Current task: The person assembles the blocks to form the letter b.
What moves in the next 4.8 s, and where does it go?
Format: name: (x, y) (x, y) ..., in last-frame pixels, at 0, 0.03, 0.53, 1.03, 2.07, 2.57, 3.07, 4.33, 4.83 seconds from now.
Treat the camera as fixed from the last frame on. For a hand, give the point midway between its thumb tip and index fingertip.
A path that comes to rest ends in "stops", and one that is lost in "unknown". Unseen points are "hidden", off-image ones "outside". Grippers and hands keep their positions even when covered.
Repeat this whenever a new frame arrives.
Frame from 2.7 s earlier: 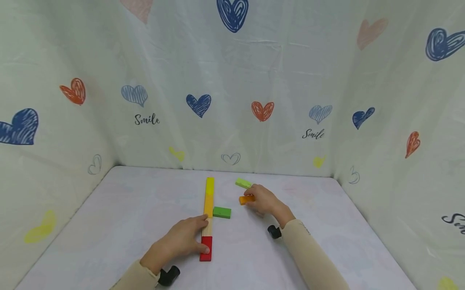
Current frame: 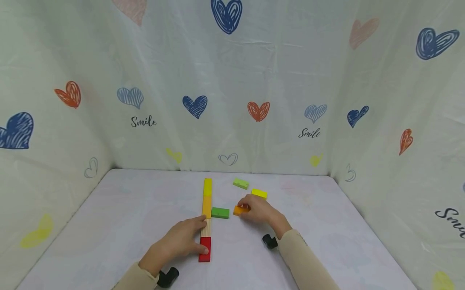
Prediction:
plain wooden block: hidden hidden (262, 203) (262, 203) (262, 203) (262, 203) (260, 207) (256, 216) (255, 224)
right hand: (237, 213) (237, 214) (234, 217) (231, 219) (241, 209) (253, 208) (257, 210) (252, 218) (251, 226)

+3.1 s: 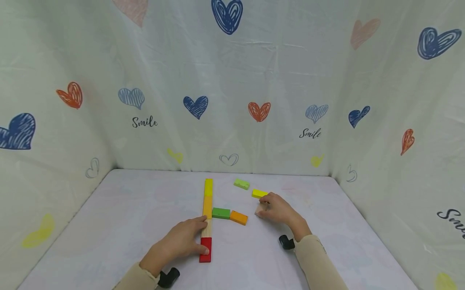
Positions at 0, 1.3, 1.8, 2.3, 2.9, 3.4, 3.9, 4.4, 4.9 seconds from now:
plain wooden block: (261, 208) (256, 217) (255, 224) (254, 227) stops
right hand: (257, 210) (253, 218) (252, 226) (251, 230) (249, 232) (249, 232) (249, 232) (251, 224) (260, 206)

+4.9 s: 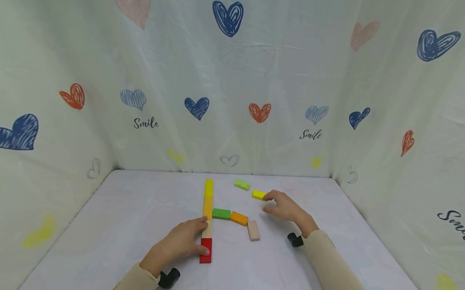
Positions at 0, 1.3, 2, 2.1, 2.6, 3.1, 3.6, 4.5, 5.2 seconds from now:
yellow block: (259, 195) (259, 196) (259, 197) (258, 197) (252, 202) (242, 217) (230, 239) (222, 253) (221, 256)
right hand: (261, 207) (261, 200) (257, 199) (256, 199) (248, 206) (238, 221) (225, 245) (215, 259) (214, 262)

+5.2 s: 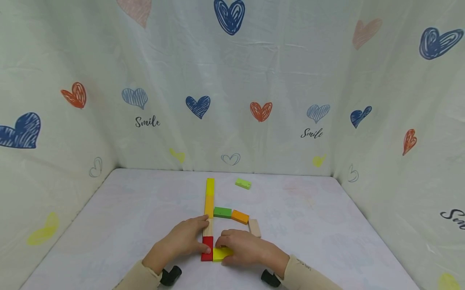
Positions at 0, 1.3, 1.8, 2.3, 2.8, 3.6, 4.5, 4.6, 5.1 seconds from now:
right hand: (216, 260) (216, 259) (231, 225) (241, 199) (239, 186) (241, 186) (241, 192) stops

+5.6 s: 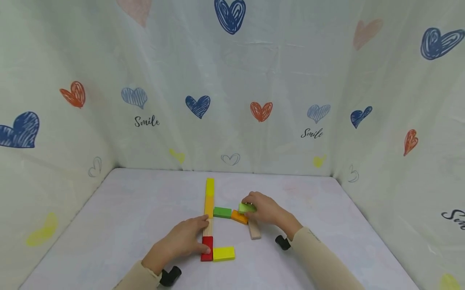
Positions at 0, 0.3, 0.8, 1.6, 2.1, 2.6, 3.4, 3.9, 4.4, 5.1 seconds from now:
light green block: (247, 208) (247, 221) (242, 241) (242, 248) stops
right hand: (242, 212) (240, 225) (236, 245) (234, 253) (233, 256) (234, 256) (245, 233) (250, 232) (250, 232) (252, 228)

